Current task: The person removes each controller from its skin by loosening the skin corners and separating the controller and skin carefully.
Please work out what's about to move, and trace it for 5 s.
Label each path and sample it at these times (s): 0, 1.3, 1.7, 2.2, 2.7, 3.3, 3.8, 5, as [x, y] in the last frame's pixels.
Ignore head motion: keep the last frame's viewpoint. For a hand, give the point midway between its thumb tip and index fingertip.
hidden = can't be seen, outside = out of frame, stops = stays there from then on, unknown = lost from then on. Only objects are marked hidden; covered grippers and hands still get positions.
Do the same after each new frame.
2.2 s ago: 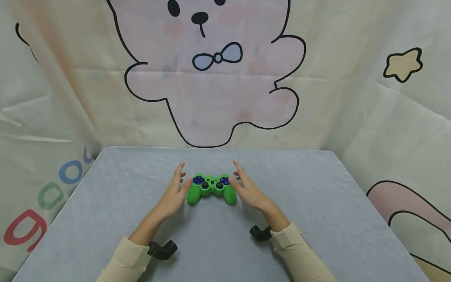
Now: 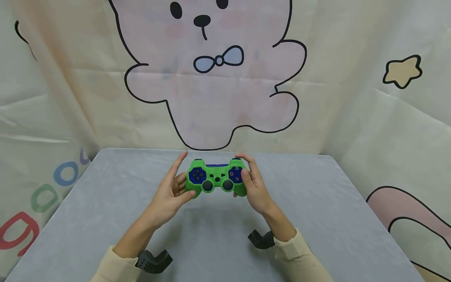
blue game controller: [217, 175] [215, 197] [217, 198] [222, 201] [220, 210] [213, 216] [211, 215] [215, 207]
green silicone controller skin: [217, 179] [215, 199] [217, 200] [222, 203] [221, 212] [214, 218] [211, 217] [217, 209]
left hand: [192, 171] [197, 179] [200, 180] [203, 190] [205, 205] [191, 213] [180, 200] [197, 203]
right hand: [241, 161] [236, 170] [234, 172] [239, 171] [233, 177] [229, 185] [228, 186] [235, 181]

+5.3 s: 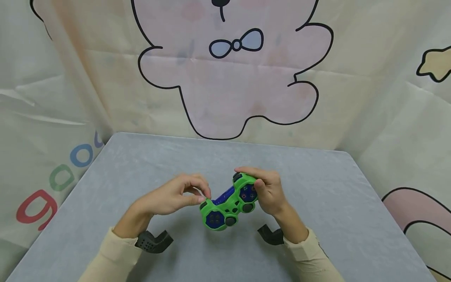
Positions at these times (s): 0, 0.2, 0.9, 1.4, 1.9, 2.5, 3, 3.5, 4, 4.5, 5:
blue game controller: [230, 205] [229, 206] [236, 196] [245, 185] [234, 181] [233, 171] [226, 173] [236, 183] [240, 188] [245, 196] [246, 197]
green silicone controller skin: [231, 208] [230, 209] [236, 197] [245, 188] [234, 185] [233, 174] [226, 177] [235, 186] [240, 191] [244, 199] [245, 200]
left hand: [210, 201] [208, 203] [204, 196] [206, 195] [208, 176] [221, 173] [214, 176] [224, 184] [228, 189] [232, 196] [233, 196]
right hand: [248, 178] [245, 179] [258, 170] [273, 160] [263, 159] [265, 156] [256, 161] [264, 168] [273, 175] [278, 182] [285, 178]

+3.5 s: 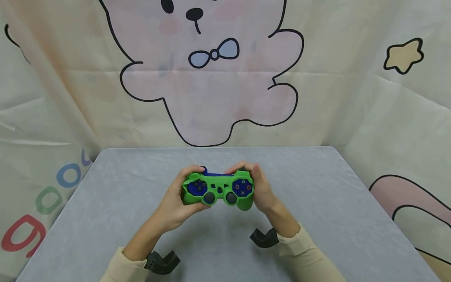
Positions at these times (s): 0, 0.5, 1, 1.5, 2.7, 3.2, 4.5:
blue game controller: [220, 186] [224, 191] [229, 198] [230, 199] [220, 180] [224, 183] [213, 174]
green silicone controller skin: [219, 190] [223, 194] [228, 201] [229, 202] [220, 186] [223, 188] [213, 178]
left hand: [209, 189] [213, 193] [217, 199] [218, 199] [209, 191] [209, 187] [201, 179]
right hand: [244, 170] [253, 175] [258, 182] [264, 177] [264, 171] [261, 174] [240, 166]

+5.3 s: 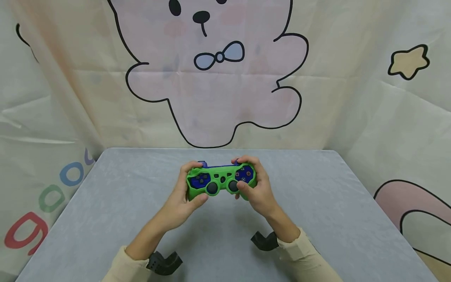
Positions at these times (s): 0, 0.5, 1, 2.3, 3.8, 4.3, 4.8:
blue game controller: [222, 176] [216, 181] [214, 185] [227, 175] [230, 171] [226, 177] [231, 180]
green silicone controller skin: [221, 179] [216, 186] [214, 189] [226, 184] [229, 175] [225, 181] [230, 184]
left hand: [209, 178] [208, 180] [208, 191] [221, 196] [197, 177] [196, 176] [193, 188]
right hand: [242, 171] [232, 177] [227, 182] [243, 170] [252, 162] [248, 167] [254, 166]

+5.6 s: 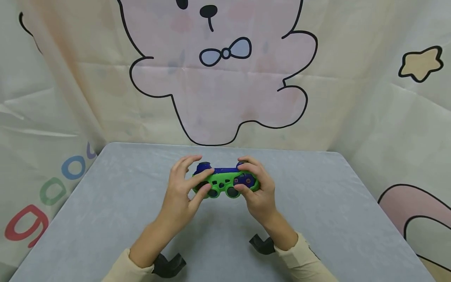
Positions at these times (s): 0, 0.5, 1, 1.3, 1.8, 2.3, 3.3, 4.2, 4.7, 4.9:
blue game controller: [223, 179] [218, 183] [226, 171] [222, 174] [219, 181] [218, 177] [219, 177] [212, 168] [216, 172] [214, 172]
green silicone controller skin: [223, 183] [219, 189] [224, 175] [221, 178] [218, 187] [217, 183] [217, 185] [208, 180] [214, 179] [213, 179]
left hand: [215, 180] [217, 195] [207, 169] [210, 181] [209, 184] [212, 183] [211, 183] [203, 175] [205, 178] [204, 179]
right hand: [240, 178] [231, 178] [245, 167] [242, 172] [236, 188] [236, 182] [242, 190] [232, 192] [241, 167] [245, 164]

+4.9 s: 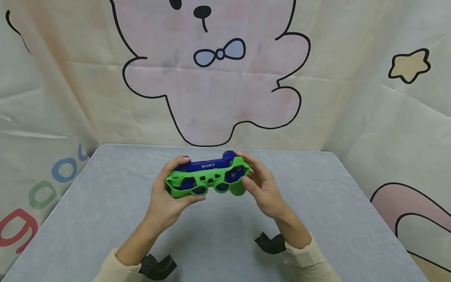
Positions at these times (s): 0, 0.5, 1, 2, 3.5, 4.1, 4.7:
blue game controller: [209, 173] [212, 177] [205, 170] [213, 175] [231, 166] [244, 160] [227, 163]
green silicone controller skin: [208, 180] [211, 184] [205, 179] [212, 183] [229, 172] [239, 167] [226, 169]
left hand: [199, 180] [202, 181] [194, 175] [203, 178] [204, 170] [209, 174] [202, 169]
right hand: [240, 165] [248, 173] [243, 184] [233, 175] [255, 161] [270, 153] [255, 156]

